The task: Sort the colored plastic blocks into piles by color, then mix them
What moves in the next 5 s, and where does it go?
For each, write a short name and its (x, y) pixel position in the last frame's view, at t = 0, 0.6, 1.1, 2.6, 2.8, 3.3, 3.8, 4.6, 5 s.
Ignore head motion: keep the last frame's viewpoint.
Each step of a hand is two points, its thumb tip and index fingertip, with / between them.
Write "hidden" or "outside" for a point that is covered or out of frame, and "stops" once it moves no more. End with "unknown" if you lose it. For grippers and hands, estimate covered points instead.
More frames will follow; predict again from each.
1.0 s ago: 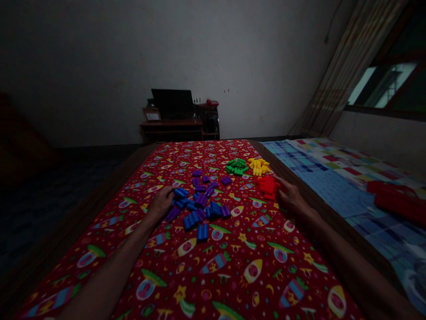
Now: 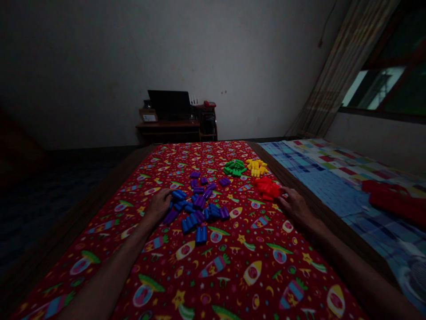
purple plastic block: (212, 187) (212, 187) (212, 187) (212, 187) (212, 187) (201, 190) (227, 184) hidden hidden
purple plastic block: (207, 194) (207, 194) (207, 194) (207, 194) (207, 194) (207, 194) (207, 194) (218, 183) (227, 185)
right hand: (281, 199)/(279, 192) (268, 205)/(275, 183) unknown

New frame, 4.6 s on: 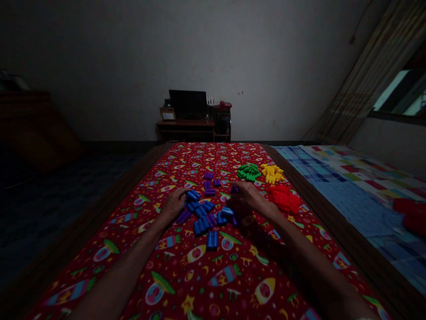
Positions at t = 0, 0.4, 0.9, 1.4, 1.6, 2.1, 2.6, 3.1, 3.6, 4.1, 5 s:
purple plastic block: (236, 220) (236, 220) (236, 206) (241, 193) hidden hidden hidden hidden hidden hidden hidden
purple plastic block: (210, 193) (210, 193) (210, 193) (210, 193) (210, 193) (208, 193) (242, 184) hidden hidden hidden hidden
small purple plastic block: (217, 183) (217, 183) (217, 183) (217, 183) (217, 183) (217, 183) (217, 183) (215, 182) (245, 186) hidden hidden
purple plastic block: (208, 185) (208, 185) (208, 185) (208, 185) (208, 185) (208, 185) (208, 185) (208, 185) (208, 185) (208, 185) (225, 186)
right hand: (234, 197)/(228, 188) (247, 193)/(243, 191) (239, 212)/(235, 207) (245, 197)/(241, 198) (244, 199)/(239, 204) (209, 196)/(208, 193) (243, 186)/(240, 188) (216, 184)/(213, 181) (245, 186)/(244, 185) (223, 179)/(224, 183) (223, 189)/(219, 187)

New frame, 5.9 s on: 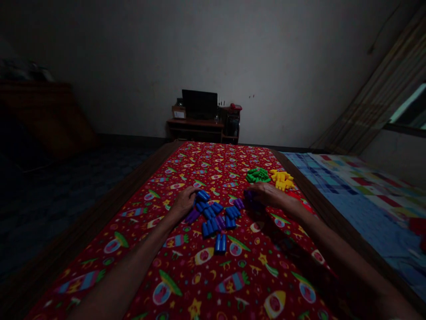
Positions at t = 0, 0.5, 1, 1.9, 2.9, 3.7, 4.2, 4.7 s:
purple plastic block: (220, 222) (220, 222) (221, 222) hidden (256, 194) hidden hidden hidden
purple plastic block: (192, 216) (192, 216) (192, 216) (192, 216) (208, 212) hidden hidden hidden
purple plastic block: hidden hidden hidden hidden hidden (194, 191) (198, 182) (247, 204)
left hand: (195, 194)/(202, 193) (195, 195)/(202, 193) (195, 194)/(202, 193) (195, 193)/(201, 187) (207, 216)/(208, 206) (199, 189)/(200, 185) (200, 187)/(199, 180) (239, 205)/(237, 203)
right hand: (257, 196)/(248, 194) (239, 206)/(240, 210) (227, 222)/(221, 222) (217, 249)/(214, 250) (259, 200)/(257, 198) unknown

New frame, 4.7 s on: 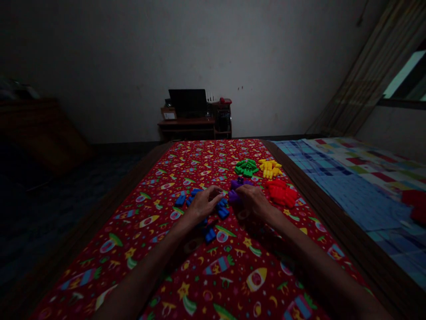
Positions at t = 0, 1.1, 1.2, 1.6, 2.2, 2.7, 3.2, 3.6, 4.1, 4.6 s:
blue three-stud plastic block: (199, 220) (199, 220) (199, 220) (188, 238) hidden hidden hidden hidden hidden (172, 246)
blue plastic block: hidden hidden hidden hidden (214, 218) (212, 218) (266, 221) (270, 221) hidden hidden
blue plastic block: hidden hidden hidden hidden hidden hidden (221, 221) (219, 220) (264, 213) hidden
blue plastic block: hidden hidden hidden hidden (205, 205) (208, 203) (204, 213) (203, 213) (204, 213) (251, 209)
left hand: (223, 196)/(223, 195) (192, 188)/(193, 184) (194, 190)/(195, 184) (209, 202)/(212, 199) (205, 227)/(211, 214) (207, 204)/(210, 197) (204, 209)/(205, 208) (204, 210)/(203, 208) (206, 211)/(204, 208) (219, 213)/(223, 210)
right hand: (241, 196)/(236, 196) (225, 211)/(221, 208) (216, 226)/(210, 210) (207, 238)/(203, 215) (220, 219)/(214, 213) (213, 223)/(211, 218) (267, 212)/(266, 214) (222, 233)/(215, 222) (263, 211)/(260, 212) (252, 214)/(248, 212)

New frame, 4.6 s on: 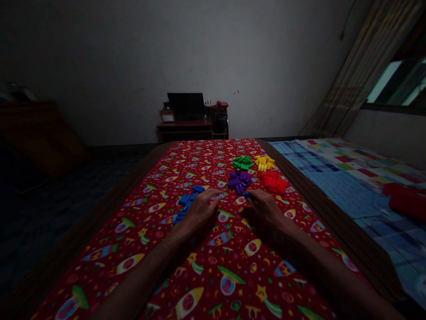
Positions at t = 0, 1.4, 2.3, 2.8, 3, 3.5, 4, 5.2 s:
blue plastic block: hidden (213, 207) (240, 211) (271, 194) (268, 194) (271, 195) hidden hidden
blue plastic block: hidden hidden (200, 212) (203, 210) (206, 206) (245, 212) (268, 194) hidden
blue plastic block: hidden hidden (185, 198) (185, 198) (185, 198) (185, 198) (187, 197) (256, 198)
blue plastic block: hidden hidden (190, 208) (190, 208) (190, 208) (190, 208) (190, 208) (201, 201)
left hand: (219, 198)/(223, 196) (204, 208)/(205, 203) (238, 219)/(244, 205) (201, 216)/(207, 207) (207, 213)/(212, 204) (243, 215)/(243, 205) (190, 199)/(191, 194) (205, 206)/(206, 198)
right hand: (248, 199)/(244, 198) (263, 199)/(263, 200) (242, 222)/(236, 208) (272, 194)/(268, 191) (271, 194)/(266, 190) (246, 216)/(239, 212) (266, 195)/(267, 192) (258, 199)/(252, 196)

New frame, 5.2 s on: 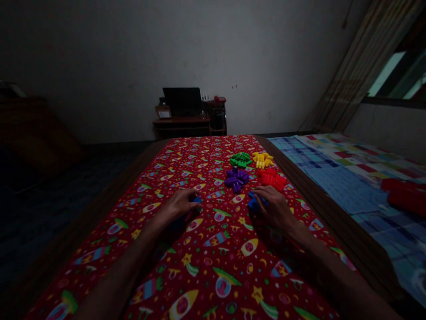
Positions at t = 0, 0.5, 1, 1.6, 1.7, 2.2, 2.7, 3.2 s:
blue three-stud plastic block: hidden hidden (190, 214) (246, 199) (247, 201) (263, 195) hidden hidden
blue plastic block: (197, 201) (244, 205) (255, 195) hidden hidden hidden hidden hidden
left hand: (202, 206)/(203, 198) (213, 212)/(215, 202) (193, 218)/(195, 211) (243, 201)/(240, 192) (244, 203)/(242, 196) (203, 200)/(205, 196) (203, 202)/(208, 201) (203, 203)/(209, 203)
right hand: (256, 198)/(249, 195) (248, 209)/(246, 209) (256, 201)/(256, 200) (251, 202)/(247, 196) (246, 208)/(241, 200) (262, 196)/(260, 194) (267, 188)/(264, 190) (256, 221)/(249, 198)

